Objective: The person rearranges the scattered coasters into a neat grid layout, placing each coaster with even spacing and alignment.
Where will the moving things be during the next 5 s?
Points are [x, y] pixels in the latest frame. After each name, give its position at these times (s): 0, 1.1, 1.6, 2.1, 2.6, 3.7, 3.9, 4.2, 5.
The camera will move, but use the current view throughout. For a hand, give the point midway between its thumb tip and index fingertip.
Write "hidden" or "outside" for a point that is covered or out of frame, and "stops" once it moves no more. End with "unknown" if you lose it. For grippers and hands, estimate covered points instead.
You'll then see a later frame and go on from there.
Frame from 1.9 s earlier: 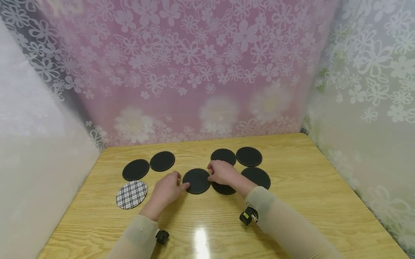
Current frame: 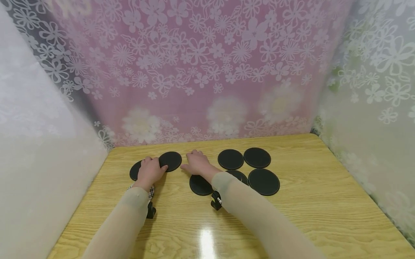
round black coaster: [169, 162] [174, 162] [174, 161] [180, 157] [192, 156] [203, 158] stops
left hand: [167, 164] [170, 166] [170, 165] [177, 161] [188, 160] [198, 162] stops
right hand: [188, 161] [189, 162] [189, 160] [196, 153] [208, 152] [217, 156] stops

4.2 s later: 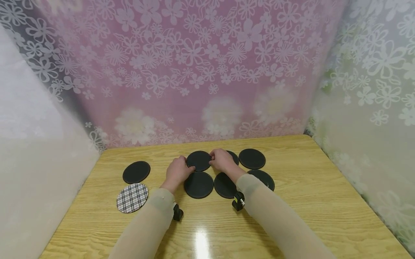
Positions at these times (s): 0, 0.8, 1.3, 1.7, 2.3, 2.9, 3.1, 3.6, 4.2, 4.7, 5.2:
left hand: [194, 164] [195, 164] [195, 164] [194, 161] [168, 165] [144, 178] [137, 183] [130, 194] [130, 201] [133, 201] [137, 195]
right hand: [214, 158] [214, 159] [214, 158] [213, 158] [192, 159] [171, 171] [165, 176] [156, 188] [153, 194] [155, 195] [159, 189]

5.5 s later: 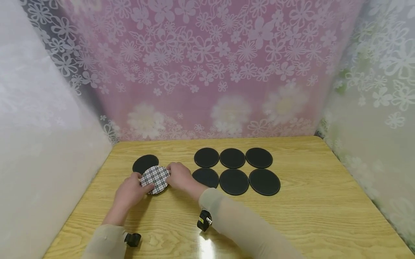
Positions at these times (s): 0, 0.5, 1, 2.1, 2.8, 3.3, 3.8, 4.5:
round plaid coaster: [155, 180] [169, 174] [176, 175] [176, 178] stops
left hand: [152, 181] [166, 176] [172, 179] [174, 184] [174, 184] [174, 183] [162, 169] [145, 164]
right hand: [173, 174] [185, 169] [192, 170] [192, 172] [192, 172] [192, 172] [183, 164] [172, 161]

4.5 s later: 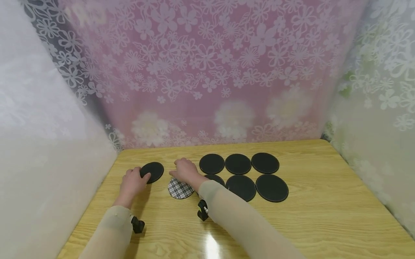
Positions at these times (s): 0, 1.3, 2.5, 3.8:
round black coaster: [151, 173] [151, 172] [167, 159] [185, 162]
left hand: [150, 171] [149, 175] [164, 162] [182, 164]
right hand: [177, 167] [167, 172] [183, 156] [199, 160]

